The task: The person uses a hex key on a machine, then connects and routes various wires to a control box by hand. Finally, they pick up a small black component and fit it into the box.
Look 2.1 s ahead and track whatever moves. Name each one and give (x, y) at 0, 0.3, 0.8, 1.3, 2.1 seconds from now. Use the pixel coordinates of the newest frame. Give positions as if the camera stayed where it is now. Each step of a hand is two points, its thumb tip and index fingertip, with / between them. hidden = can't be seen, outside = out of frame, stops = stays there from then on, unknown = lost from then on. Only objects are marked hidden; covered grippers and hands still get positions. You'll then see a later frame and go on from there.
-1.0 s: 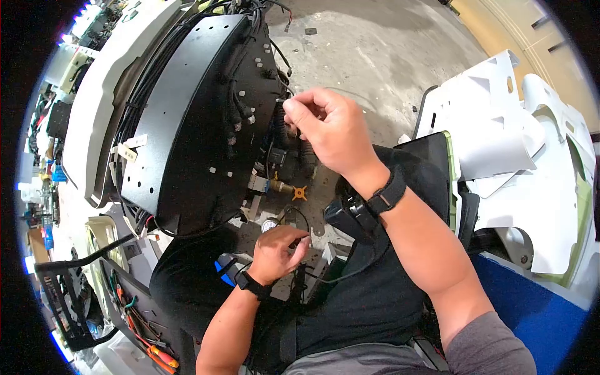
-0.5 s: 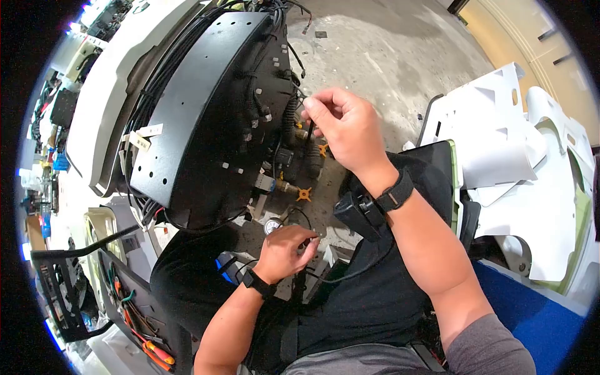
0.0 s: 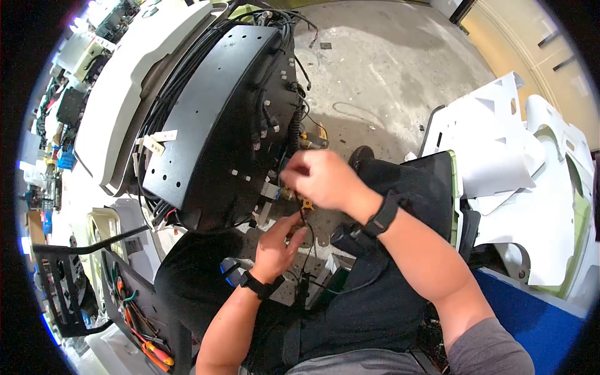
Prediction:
thin black cable: (303, 216) (291, 235) (283, 218) (287, 224) (284, 226)
left hand: (304, 230)/(300, 215) (300, 233)/(295, 230) (298, 229)/(295, 227) (297, 234)/(292, 231) (292, 240)/(289, 230)
right hand: (284, 174)/(290, 172) (277, 213)/(282, 207) (261, 169)/(269, 157) (266, 132)/(270, 147) (273, 201)/(263, 196)

